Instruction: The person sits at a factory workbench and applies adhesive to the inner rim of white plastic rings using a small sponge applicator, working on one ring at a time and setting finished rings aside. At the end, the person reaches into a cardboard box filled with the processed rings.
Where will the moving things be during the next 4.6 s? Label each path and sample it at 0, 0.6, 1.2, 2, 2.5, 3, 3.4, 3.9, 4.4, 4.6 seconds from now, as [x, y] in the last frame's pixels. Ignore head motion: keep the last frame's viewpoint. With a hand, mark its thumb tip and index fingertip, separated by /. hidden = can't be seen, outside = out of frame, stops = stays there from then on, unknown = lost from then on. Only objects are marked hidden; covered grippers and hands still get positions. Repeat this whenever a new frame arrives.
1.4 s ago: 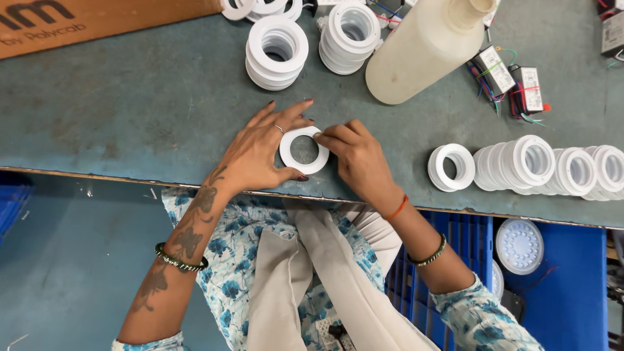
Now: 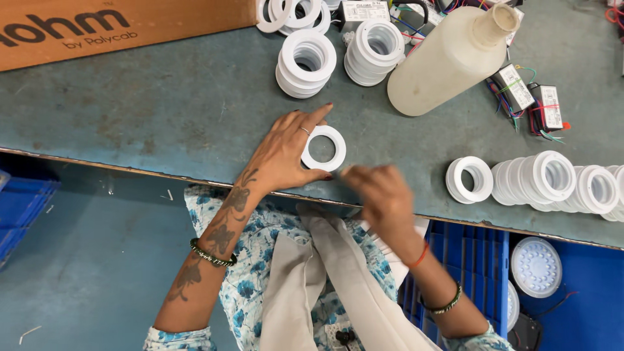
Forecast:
white plastic ring: [323, 148] [321, 150] [320, 149] [307, 131] [297, 118] [360, 136] [336, 147] [329, 135] [465, 180] [451, 180]
small sponge applicator: [338, 175] [336, 147] [344, 144] [376, 173] [378, 164] [375, 163] [368, 163] [356, 163] [324, 159] [341, 160]
left hand: [328, 178]/[329, 102] [322, 180]/[327, 99] [322, 181]/[326, 98] [314, 151]/[298, 111] [315, 134]/[278, 85] [362, 142]/[354, 100] [334, 164]/[321, 116] [331, 152]/[307, 96] [438, 200]/[467, 158] [430, 198]/[452, 163]
right hand: [368, 195]/[344, 172] [356, 164]/[334, 147] [366, 165]/[344, 145] [381, 159]/[371, 151] [382, 151]/[378, 140] [377, 152]/[385, 126] [354, 177]/[356, 154] [350, 173]/[359, 146] [322, 177]/[324, 172] [335, 170]/[338, 143]

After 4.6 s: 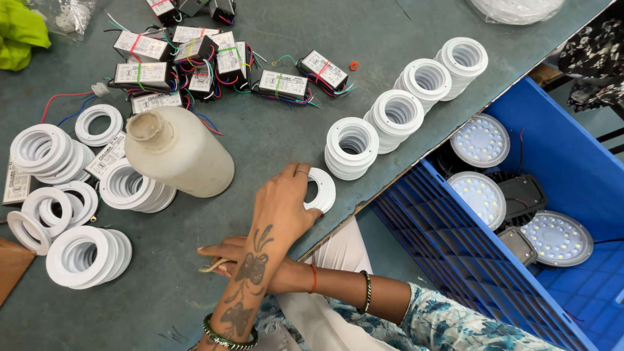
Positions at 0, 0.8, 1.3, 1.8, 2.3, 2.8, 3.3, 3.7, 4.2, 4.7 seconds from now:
small sponge applicator: [215, 264] [217, 266] [217, 266] [228, 258] [239, 246] [235, 242] [230, 237] [230, 237] hidden hidden
open cardboard box of rings: [12, 265] [12, 265] [12, 265] [12, 265] outside outside outside outside outside outside
left hand: [318, 214]/[306, 171] [320, 211]/[318, 165] [329, 210]/[322, 160] [79, 255]/[33, 237] outside outside outside outside outside outside
right hand: [221, 274]/[203, 252] [223, 273]/[212, 261] [221, 270]/[201, 249] [233, 257]/[209, 243] [236, 240]/[221, 223] [227, 234]/[205, 223] outside outside outside outside

